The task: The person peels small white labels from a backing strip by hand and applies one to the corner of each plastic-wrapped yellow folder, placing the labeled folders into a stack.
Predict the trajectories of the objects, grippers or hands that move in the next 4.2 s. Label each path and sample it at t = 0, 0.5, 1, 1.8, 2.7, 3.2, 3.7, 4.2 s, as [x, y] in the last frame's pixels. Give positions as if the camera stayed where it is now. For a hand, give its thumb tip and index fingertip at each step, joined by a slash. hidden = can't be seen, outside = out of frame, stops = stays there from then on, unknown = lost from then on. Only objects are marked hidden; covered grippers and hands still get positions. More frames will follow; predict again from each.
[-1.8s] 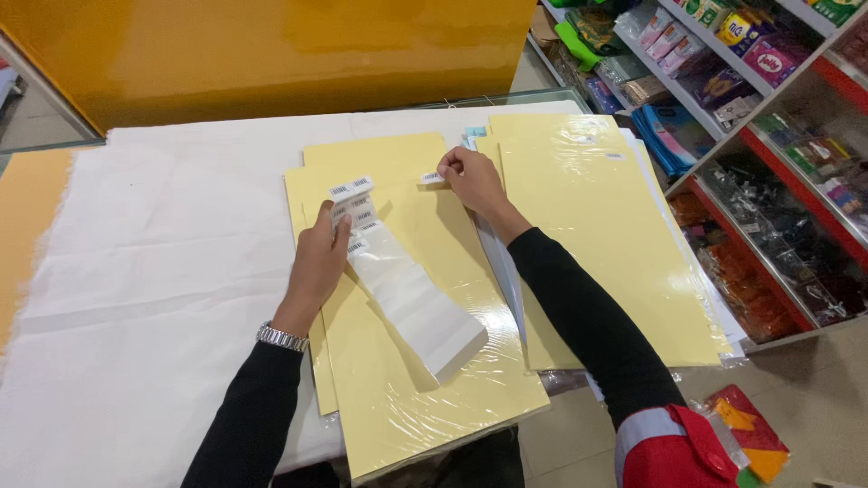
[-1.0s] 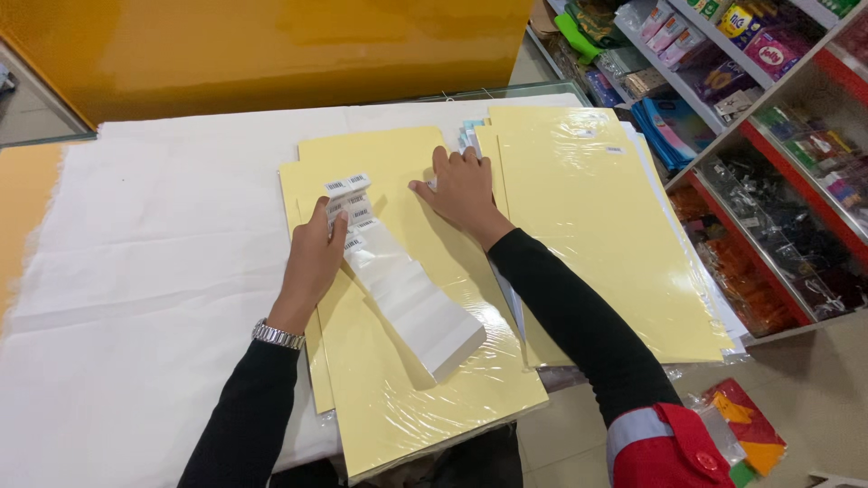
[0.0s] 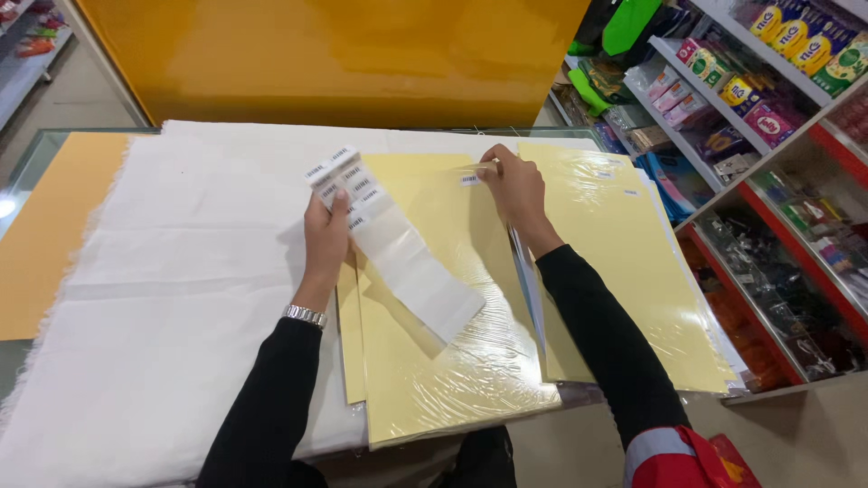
white label backing strip: [397, 255] [319, 301] [367, 311] [385, 313] [399, 289] [408, 279] [412, 273] [425, 259]
plastic-wrapped yellow folder: [445, 298] [449, 267] [616, 206] [614, 272] [620, 255] stops
small white barcode label: [468, 179] [525, 134] [567, 155] [618, 181] [614, 172] stops
small white barcode label: hidden hidden hidden hidden hidden hidden [382, 222] [478, 145]
left hand: [344, 191]/[337, 175] [325, 196]/[338, 200] [388, 233]/[402, 228] [399, 234]/[408, 222] [368, 211]/[371, 214] [375, 199]/[374, 191] [383, 205]/[377, 196] [387, 213]/[370, 205]
right hand: [479, 174]/[484, 166] [548, 112]/[548, 117] [737, 89]/[742, 82] [539, 214]/[547, 193] [444, 225]/[440, 200] [381, 230]/[384, 215] [384, 224]/[384, 223] [466, 140]/[469, 134]

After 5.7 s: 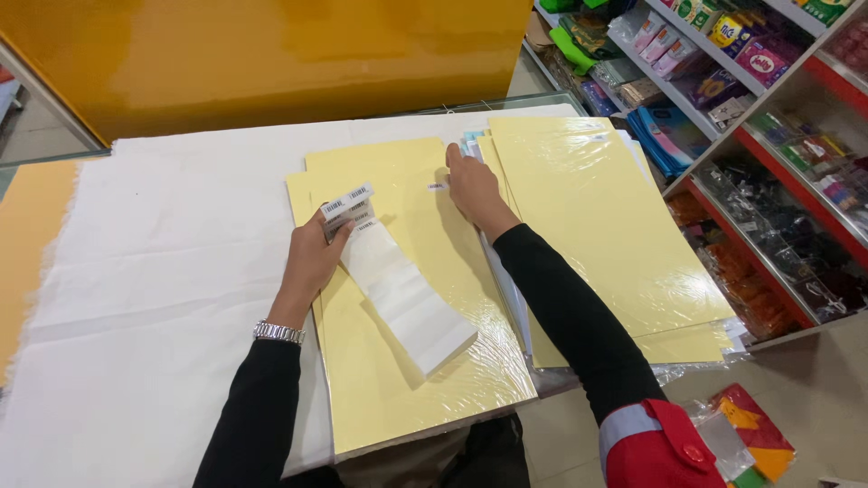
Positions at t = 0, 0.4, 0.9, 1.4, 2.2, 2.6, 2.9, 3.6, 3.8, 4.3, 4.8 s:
white label backing strip: [395, 285] [391, 280] [394, 277] [384, 261] [371, 259] [379, 261] [383, 269] [392, 275] [393, 274] [414, 340] [415, 345]
plastic-wrapped yellow folder: [414, 306] [405, 307] [403, 307] [406, 292] [614, 235] stops
small white barcode label: [435, 187] [432, 188] [429, 182] [406, 153] [640, 130] [603, 144] stops
small white barcode label: hidden hidden hidden hidden hidden hidden hidden [338, 220] [331, 219] [441, 145] [420, 177]
left hand: [356, 224]/[343, 211] [347, 223]/[339, 209] [346, 220]/[336, 211] [329, 205]/[315, 210] [326, 205]/[323, 196] [344, 213]/[334, 195] [347, 219]/[333, 194] [340, 208]/[335, 198] [334, 210]/[330, 208] [374, 261]/[376, 256] [377, 268]/[379, 261]
right hand: [451, 178]/[454, 168] [440, 201]/[447, 175] [442, 181]/[446, 169] [417, 208]/[417, 169] [657, 162]/[673, 146] [507, 168]/[508, 133] [368, 208]/[367, 182] [362, 218]/[359, 211] [358, 219]/[359, 212] [457, 146]/[458, 141] [432, 171]/[431, 171]

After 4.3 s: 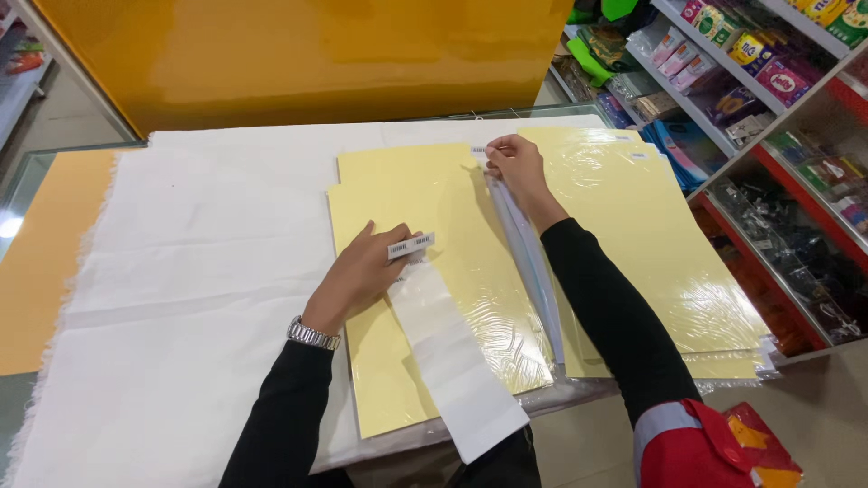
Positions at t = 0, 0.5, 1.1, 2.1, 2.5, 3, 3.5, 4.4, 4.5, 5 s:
white label backing strip: [442, 342] [443, 347] [442, 348] [443, 338] [423, 288] [386, 284] [410, 313] [325, 342] [318, 334] [333, 320]
plastic-wrapped yellow folder: [437, 298] [437, 298] [437, 298] [439, 293] [432, 292] [522, 166] [622, 242] [635, 244] stops
plastic-wrapped yellow folder: hidden hidden hidden hidden hidden hidden [438, 260] [429, 268] [432, 278] [437, 283]
small white barcode label: [479, 149] [453, 181] [449, 183] [447, 179] [447, 170] [573, 46] [659, 154] [643, 156] stops
left hand: [405, 262]/[407, 256] [408, 268]/[410, 261] [410, 268]/[412, 262] [403, 261]/[404, 256] [374, 222]/[375, 216] [337, 192]/[335, 177] [381, 224]/[383, 214] [273, 217]/[284, 228] [267, 217]/[275, 222] [281, 217]/[292, 210]
right hand: [488, 151]/[490, 146] [460, 175]/[460, 174] [454, 176]/[470, 170] [469, 178]/[470, 165] [453, 211]/[457, 179] [576, 91]/[568, 77] [669, 178]/[679, 169] [458, 388]/[459, 316] [468, 415]/[459, 336] [468, 423]/[446, 370]

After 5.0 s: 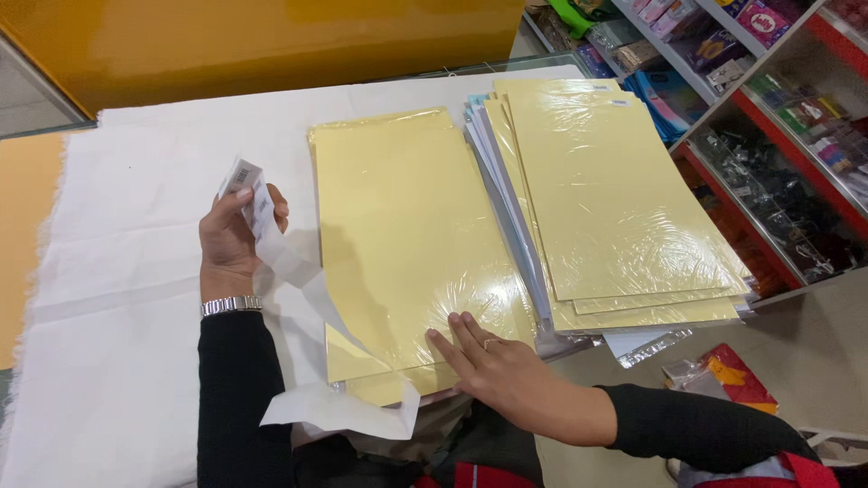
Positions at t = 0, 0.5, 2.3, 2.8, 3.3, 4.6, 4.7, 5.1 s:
white label backing strip: [315, 296] [324, 293] hidden hidden [159, 244] [320, 223] [336, 219] [354, 216]
plastic-wrapped yellow folder: [418, 251] [420, 263] [353, 205] [388, 116] [436, 211] [428, 282] stops
right hand: [458, 385]/[432, 337] [471, 382]/[444, 362] [324, 323]/[348, 309] [429, 180]/[430, 200] [517, 245]/[542, 222] [468, 392]/[441, 352] [452, 308]/[434, 278] [360, 211]/[355, 183]

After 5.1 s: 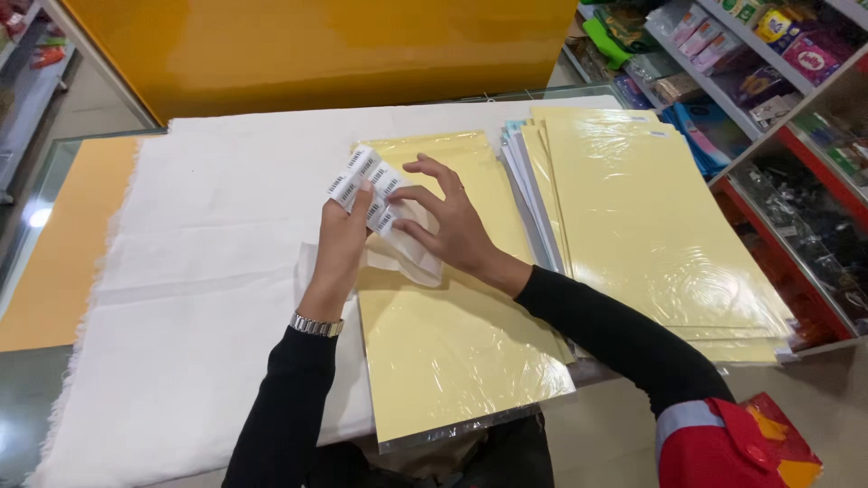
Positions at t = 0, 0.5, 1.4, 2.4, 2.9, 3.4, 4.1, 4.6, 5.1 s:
white label backing strip: [387, 230] [390, 237] [402, 253] [402, 255] [399, 254] [392, 244] [351, 211] [390, 227] [404, 235]
plastic-wrapped yellow folder: [454, 298] [454, 298] [454, 298] [454, 298] [446, 303] [438, 292] [655, 236] stops
small white barcode label: [384, 221] [391, 221] [464, 136] [466, 182] [461, 181] [454, 165] [669, 132] [653, 139] [653, 139]
left hand: [374, 179]/[372, 179] [398, 205]/[377, 186] [388, 236]/[391, 226] [387, 236]/[391, 232] [383, 237]/[387, 231] [370, 221]/[370, 213] [321, 175]/[323, 167] [375, 199]/[369, 192] [386, 205]/[384, 200]
right hand: [393, 226]/[391, 199] [401, 221]/[403, 214] [472, 137]/[476, 132] [474, 180]/[481, 178] [485, 176]/[486, 173] [478, 218]/[488, 184] [695, 173]/[707, 166] [497, 180]/[487, 159] [410, 205]/[405, 192]

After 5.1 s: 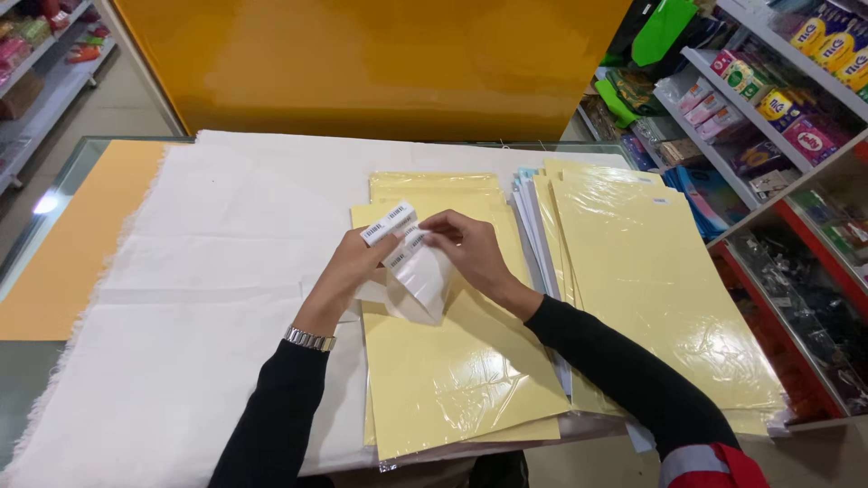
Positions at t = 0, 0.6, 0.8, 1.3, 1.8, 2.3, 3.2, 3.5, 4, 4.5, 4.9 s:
white label backing strip: [414, 267] [408, 272] [401, 270] [411, 315] [407, 320] [408, 319] [400, 280] [378, 246] [297, 226] [284, 212] [290, 213]
plastic-wrapped yellow folder: [458, 323] [458, 323] [458, 323] [458, 323] [458, 323] [458, 323] [492, 322] [606, 212] [654, 297] [676, 306] [676, 306]
plastic-wrapped yellow folder: hidden hidden hidden hidden hidden hidden hidden [467, 323] [467, 323] [452, 321] [435, 326]
small white barcode label: [414, 237] [418, 242] [420, 242] [494, 189] [478, 225] [476, 224] [494, 182] [680, 120] [685, 170] [691, 219] [691, 219]
left hand: [401, 236]/[398, 231] [409, 238]/[398, 241] [394, 234]/[384, 235] [420, 284]/[423, 278] [422, 287]/[422, 286] [420, 286]/[421, 281] [393, 243]/[394, 236] [355, 201]/[354, 190] [251, 190]/[263, 171] [243, 192]/[248, 168] [255, 190]/[263, 172]
right hand: [423, 239]/[420, 225] [424, 249]/[424, 240] [427, 244]/[430, 237] [498, 194]/[500, 187] [482, 219]/[482, 217] [475, 221]/[495, 209] [503, 211]/[515, 180] [679, 156]/[667, 150] [654, 231]/[682, 197] [450, 301]/[472, 251] [459, 267]/[500, 221]

